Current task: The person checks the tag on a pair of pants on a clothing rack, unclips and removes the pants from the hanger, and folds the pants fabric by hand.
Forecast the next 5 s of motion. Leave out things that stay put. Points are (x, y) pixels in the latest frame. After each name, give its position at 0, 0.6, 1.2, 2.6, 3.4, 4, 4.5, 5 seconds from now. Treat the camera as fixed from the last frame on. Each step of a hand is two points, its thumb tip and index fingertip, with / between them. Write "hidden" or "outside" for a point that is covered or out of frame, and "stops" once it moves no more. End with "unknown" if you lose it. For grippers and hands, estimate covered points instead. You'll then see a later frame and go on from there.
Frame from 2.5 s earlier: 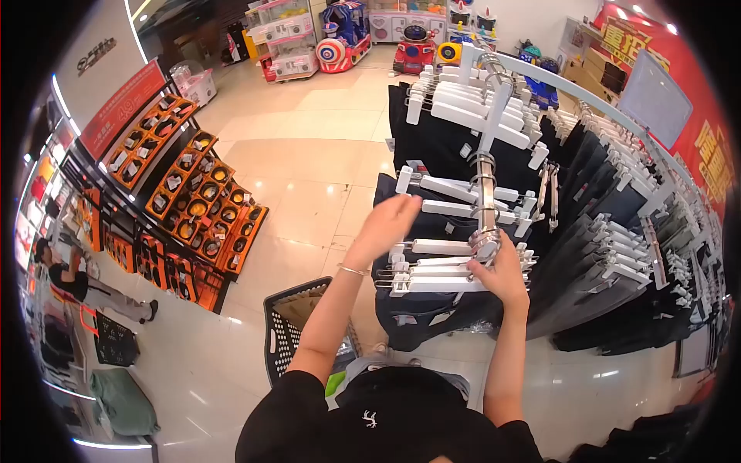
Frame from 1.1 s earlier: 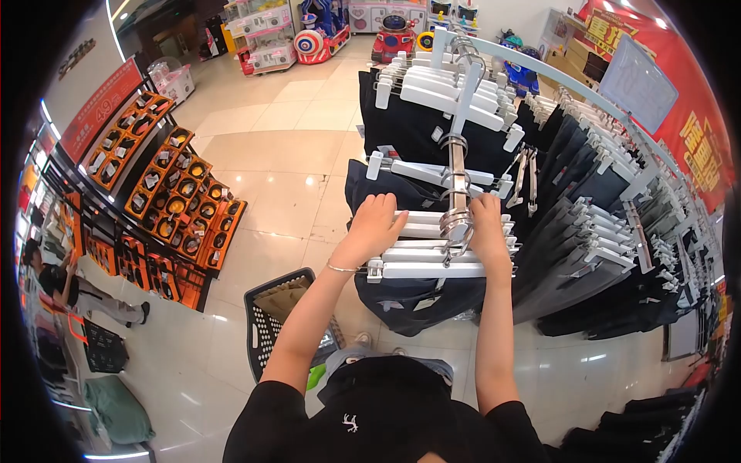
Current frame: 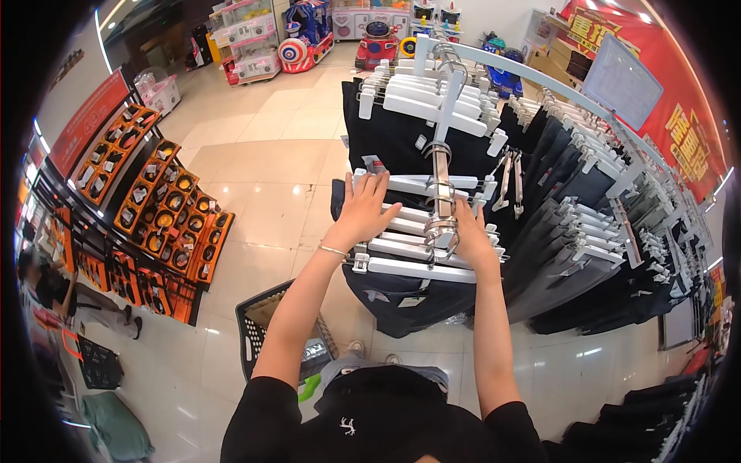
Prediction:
navy pants on white clip hanger: (411, 296) (411, 296) (411, 296) (411, 296) (411, 296) (411, 296) (396, 275) (400, 286)
dark pants on white clip hanger: (411, 216) (413, 203) (409, 206) (405, 195) stops
left hand: (398, 206)/(385, 173) (393, 211)/(387, 187) (394, 212)/(388, 193) (392, 251)/(389, 213) (400, 256)/(386, 220) (384, 253)/(374, 228) (362, 278)/(352, 270) (358, 296)/(364, 304)
right hand: (451, 221)/(453, 212) (447, 238)/(455, 204) (449, 236)/(458, 199) (438, 255)/(452, 218) (440, 258)/(456, 227) (438, 256)/(454, 228) unknown

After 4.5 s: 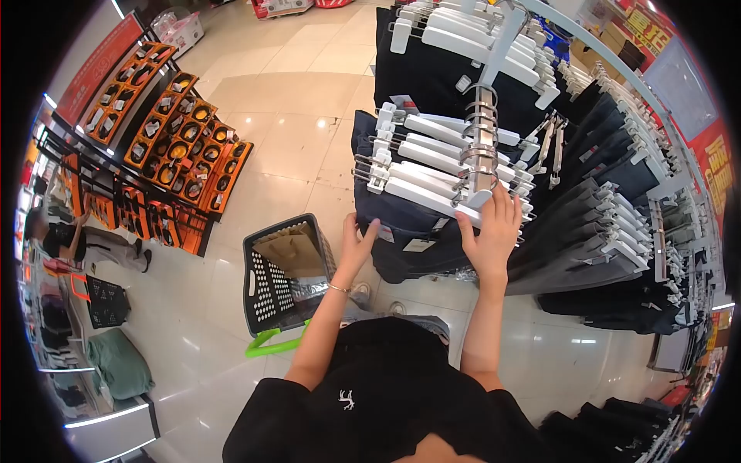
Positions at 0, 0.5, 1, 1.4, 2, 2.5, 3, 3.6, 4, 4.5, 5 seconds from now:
navy pants on white clip hanger: (415, 225) (417, 238) (421, 249) (412, 251) (453, 246) (455, 249) (440, 236) (437, 236) (441, 240) (441, 238) (434, 240)
left hand: (377, 224)/(367, 213) (369, 243)/(376, 253) (374, 251)/(379, 265) (373, 264)/(372, 271) (445, 291)/(447, 290) (444, 283)/(449, 289) (422, 270)/(421, 275) (419, 251)/(431, 264) (422, 233)/(464, 273) (410, 232)/(456, 261) unknown

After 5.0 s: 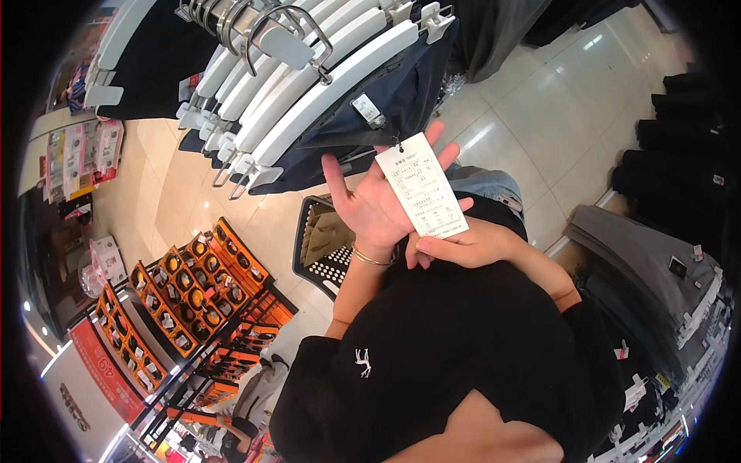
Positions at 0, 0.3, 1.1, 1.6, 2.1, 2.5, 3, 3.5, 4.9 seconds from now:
navy pants on white clip hanger: (359, 120) (360, 117) (364, 114) (363, 116) (360, 126) (358, 124) (356, 123) (358, 117) (411, 132)
navy pants on white clip hanger: (295, 102) (295, 102) (295, 102) (295, 102) (295, 102) (295, 102) (295, 102) (295, 102) (311, 124)
right hand: (422, 246)/(417, 265) (423, 247)/(419, 264) (426, 248)/(420, 264) (427, 249)/(422, 263) (419, 235)/(423, 228) (419, 232)/(429, 227) (416, 227)/(418, 213) (407, 226)/(402, 209) (408, 186)/(407, 155)

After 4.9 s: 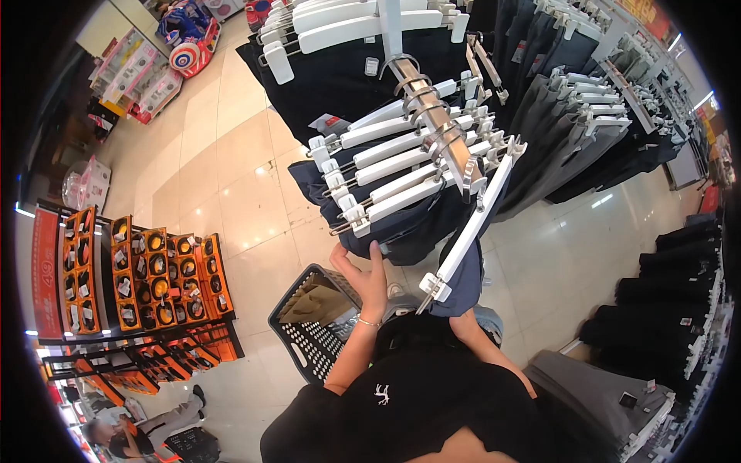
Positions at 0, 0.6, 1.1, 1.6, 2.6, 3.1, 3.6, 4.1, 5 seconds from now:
navy pants on white clip hanger: (465, 257) (457, 255) (466, 257) (465, 255) (466, 257) (458, 258) (451, 258) (421, 254) (431, 269)
navy pants on white clip hanger: (405, 220) (422, 248) (440, 246) (440, 245) (444, 245) (438, 249) (431, 247) (416, 225) (412, 239)
left hand: (374, 245)/(344, 242) (409, 300)/(405, 297) (419, 248)/(423, 233) (416, 190)/(446, 189) (411, 263)/(429, 246) (362, 251)/(365, 244) (359, 246)/(351, 245) (362, 257)/(354, 255) (415, 302)/(406, 295)
right hand: (442, 293)/(450, 271) (415, 312)/(417, 285) (444, 298)/(442, 274) (445, 302)/(443, 276) (431, 304)/(428, 285) (420, 302)/(423, 282) (409, 308)/(415, 287) (415, 312)/(407, 292) (414, 287)/(402, 267)

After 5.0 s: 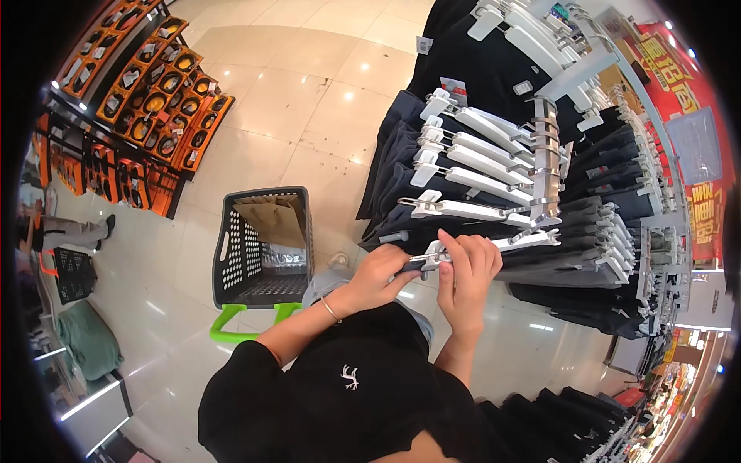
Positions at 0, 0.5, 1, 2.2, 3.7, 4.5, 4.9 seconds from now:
navy pants on white clip hanger: (463, 257) (448, 280) (447, 289) (457, 278) (490, 273) (490, 255) (465, 247)
navy pants on white clip hanger: (457, 223) (457, 223) (457, 223) (457, 223) (458, 246) (463, 241) (466, 220)
left hand: (417, 276)/(413, 265) (414, 289)/(420, 288) (410, 302)/(394, 306) (406, 299)/(417, 289) (398, 277)/(402, 264) (421, 299)/(418, 242) (411, 258)/(395, 212)
right hand: (442, 261)/(448, 238) (439, 258)/(443, 246) (444, 267)/(446, 257) (452, 269)/(451, 260) (467, 267)/(478, 237) (462, 258)/(475, 234) (478, 270)/(492, 251)

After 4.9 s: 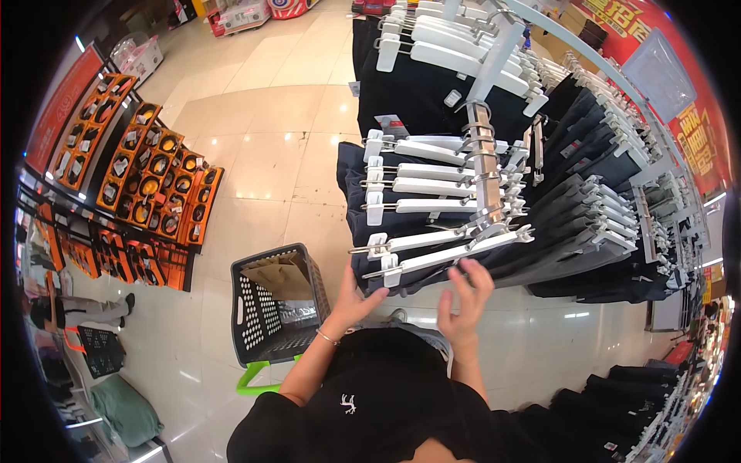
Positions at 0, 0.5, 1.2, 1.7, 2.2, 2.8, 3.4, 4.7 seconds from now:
navy pants on white clip hanger: (434, 271) (429, 266) (425, 281) (417, 291) (420, 291) (413, 286) (416, 287) (415, 315)
left hand: (387, 292)/(364, 253) (369, 258)/(350, 235) (379, 276)/(376, 266) (370, 275)/(372, 271) (365, 275)/(369, 278) (374, 310)/(373, 312) (360, 330)/(356, 328) (374, 346)/(377, 332)
right hand: (447, 291)/(452, 270) (511, 268)/(520, 259) (470, 307)/(467, 300) (449, 317)/(448, 316) (429, 329)/(442, 324) (460, 283)/(468, 272) (442, 280)/(435, 277) (433, 377)/(436, 360)

